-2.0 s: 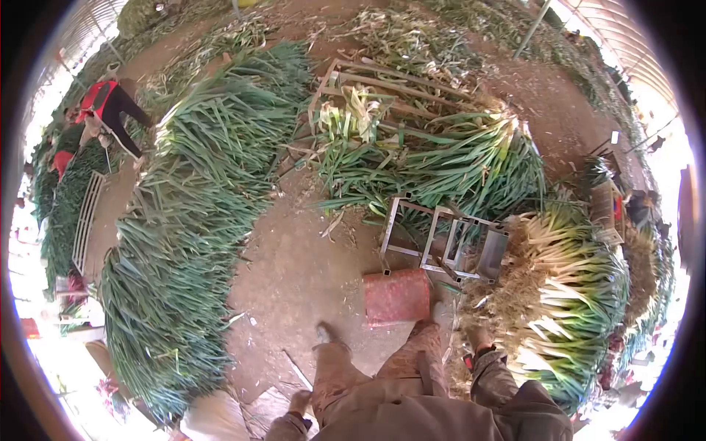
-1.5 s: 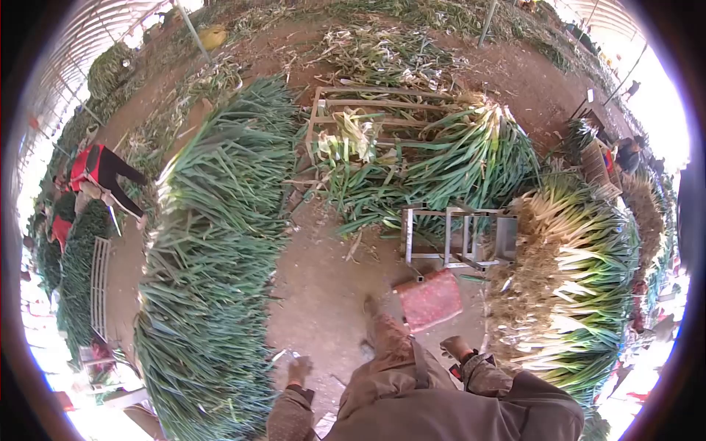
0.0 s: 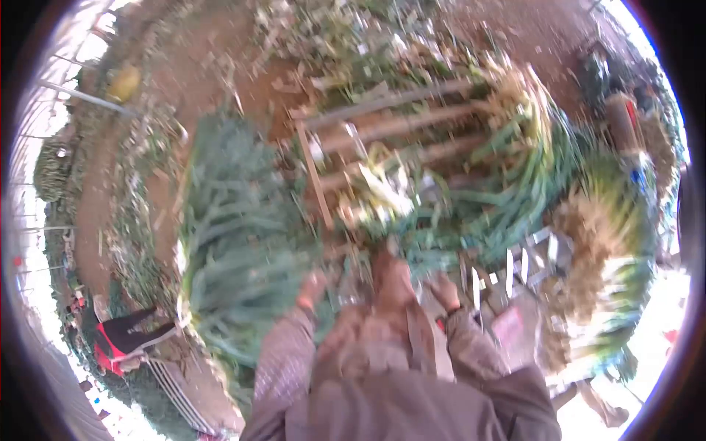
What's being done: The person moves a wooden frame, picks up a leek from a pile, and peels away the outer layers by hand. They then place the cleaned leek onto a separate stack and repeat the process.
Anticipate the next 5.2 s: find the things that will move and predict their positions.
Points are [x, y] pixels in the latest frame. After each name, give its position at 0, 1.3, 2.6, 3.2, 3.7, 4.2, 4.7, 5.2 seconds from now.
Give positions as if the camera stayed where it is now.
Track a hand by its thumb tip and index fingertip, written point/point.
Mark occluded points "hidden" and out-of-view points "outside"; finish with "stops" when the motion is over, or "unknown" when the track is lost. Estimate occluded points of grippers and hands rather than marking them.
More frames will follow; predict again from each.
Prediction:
slatted wooden frame: [392, 149] [392, 149] [403, 88] [362, 45] [361, 7] outside outside outside
bunch of pale leek peelings: [377, 190] [340, 193] hidden hidden hidden hidden hidden hidden
left hand: [329, 281]/[328, 282] [327, 200]/[327, 191] [329, 77]/[339, 97] [278, 13]/[274, 26] outside outside outside outside
right hand: [424, 283]/[437, 278] [346, 204]/[351, 201] [423, 136]/[418, 141] [357, 78]/[352, 79] [311, 15]/[311, 25] outside outside outside

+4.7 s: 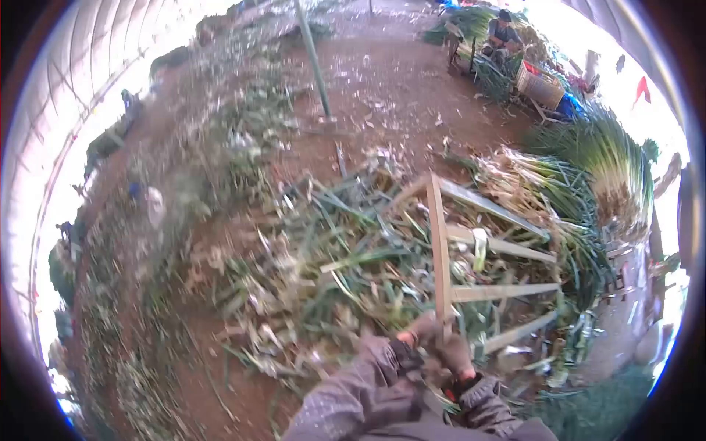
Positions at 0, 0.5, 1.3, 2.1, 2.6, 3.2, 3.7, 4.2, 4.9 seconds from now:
slatted wooden frame: [491, 265] [442, 252] [309, 286] [194, 282] [171, 290] [137, 302] [121, 296] [118, 303] [84, 295]
left hand: [455, 317]/[449, 318] [389, 253]/[393, 273] [219, 262]/[222, 262] [138, 255]/[140, 256] [122, 264]/[124, 265] [97, 282]/[98, 284] [87, 276]/[91, 279] [77, 276]/[81, 280] [63, 281]/[68, 286]
right hand: [429, 348]/[438, 344] [369, 306]/[382, 311] [197, 308]/[202, 313] [126, 292]/[131, 294] [108, 298]/[112, 301] [93, 314]/[96, 317] [85, 305]/[89, 307] [78, 306]/[81, 309] [69, 318]/[69, 322]

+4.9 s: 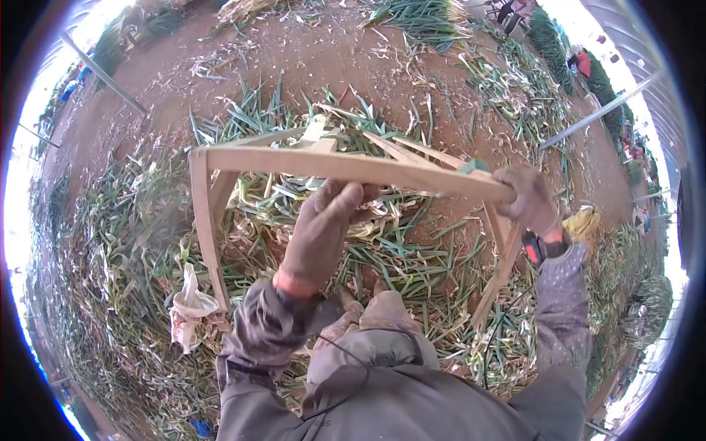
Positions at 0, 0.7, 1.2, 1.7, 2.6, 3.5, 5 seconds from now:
slatted wooden frame: [353, 165] [385, 102] [423, 34] [423, 24] [451, 12] [384, 54] [361, 123]
left hand: [354, 197]/[361, 181] [466, 123]/[453, 77] [438, 8]/outside outside outside [454, 32]/[433, 39] [405, 132]/[381, 131]
right hand: [492, 201]/[497, 180] [501, 120]/[494, 104] [522, 161]/[519, 157] [521, 172]/[517, 175] [474, 60]/[463, 42] [447, 101]/[437, 98] [447, 147]/[443, 150]

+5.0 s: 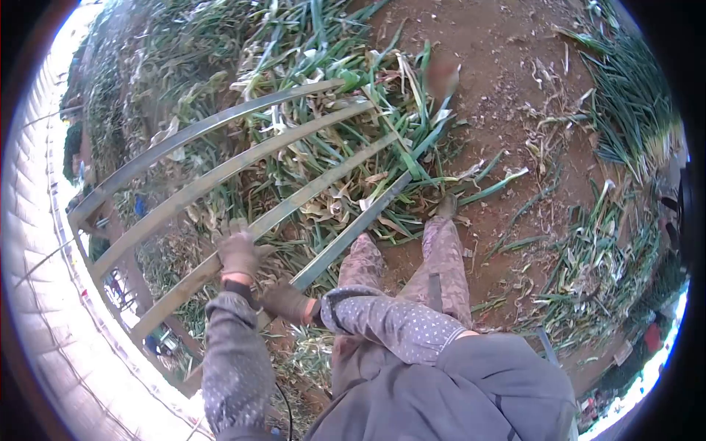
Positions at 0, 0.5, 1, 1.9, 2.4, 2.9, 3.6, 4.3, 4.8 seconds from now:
slatted wooden frame: [243, 193] [278, 175] [290, 180] [277, 182] [282, 183] [274, 179] [285, 216] [362, 259] [534, 267]
clump of green leek leaves: [351, 79] [351, 79] [351, 79] [326, 86] [318, 92] [496, 156] [496, 156] hidden hidden
left hand: [267, 249]/[240, 227] [259, 243]/[249, 230] [248, 255]/[238, 240] [244, 255]/[235, 245] [243, 259]/[235, 246] [244, 253]/[236, 242] [274, 293]/[264, 290] [297, 325]/[292, 321] [400, 306]/[400, 285]
right hand: [274, 309]/[270, 305] [398, 190]/[416, 172] [407, 166]/[410, 161] [333, 85]/[353, 69] [333, 87]/[331, 88] [441, 153]/[452, 141] [338, 170]/[336, 167] [461, 233]/[460, 225] [613, 307]/[618, 296]

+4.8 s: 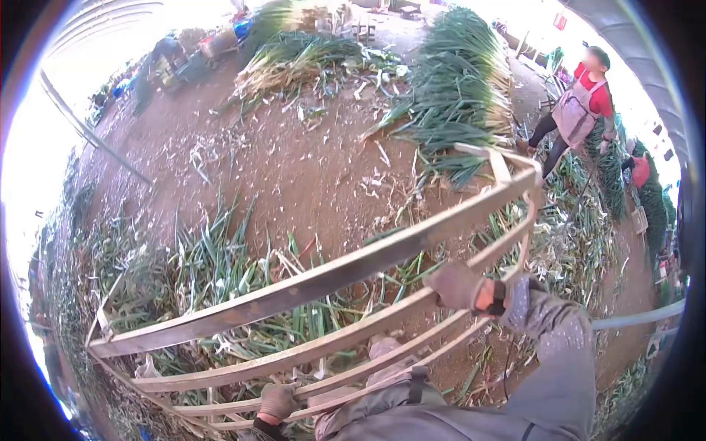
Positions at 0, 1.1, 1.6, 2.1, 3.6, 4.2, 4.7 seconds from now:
slatted wooden frame: [342, 336] [287, 134] [305, 61] [333, 29] outside outside outside
left hand: [304, 402]/[298, 392] [286, 155]/[288, 154] [297, 77]/[300, 80] [315, 42]/[320, 43] outside outside outside
right hand: [440, 298]/[437, 289] [413, 125]/[417, 122] [393, 62]/[397, 59] [381, 16]/[385, 17] outside outside outside

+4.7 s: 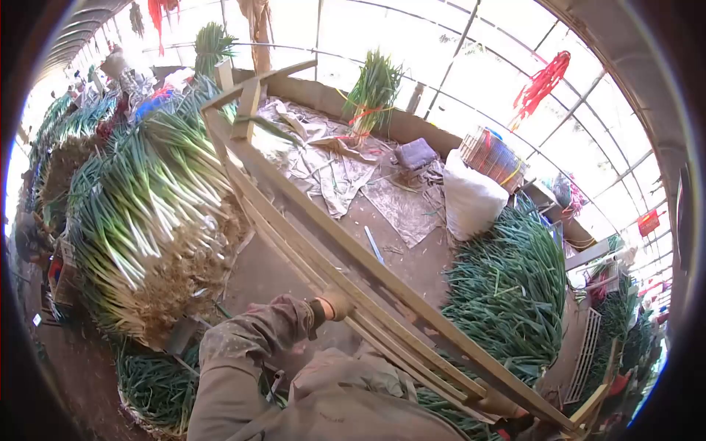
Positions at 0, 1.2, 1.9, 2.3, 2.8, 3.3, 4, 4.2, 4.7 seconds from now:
slatted wooden frame: [353, 289] [323, 91] [315, 72] [311, 85] [310, 107] [297, 81] [269, 73] [264, 75] [280, 88]
left hand: [349, 310]/[351, 305] [326, 126]/[329, 126] [315, 88]/[317, 90] [312, 92]/[312, 94] [284, 86]/[292, 89] [294, 69]/[296, 71] [257, 59]/[257, 60] [254, 66]/[251, 68] [277, 93]/[278, 89]
right hand: [467, 394]/[472, 387] [363, 75]/[365, 80] [355, 63]/[357, 66] [344, 75]/[347, 77] [349, 102]/[351, 102] [343, 96]/[347, 97] [296, 92]/[298, 93] [279, 93]/[283, 93] [319, 104]/[326, 108]

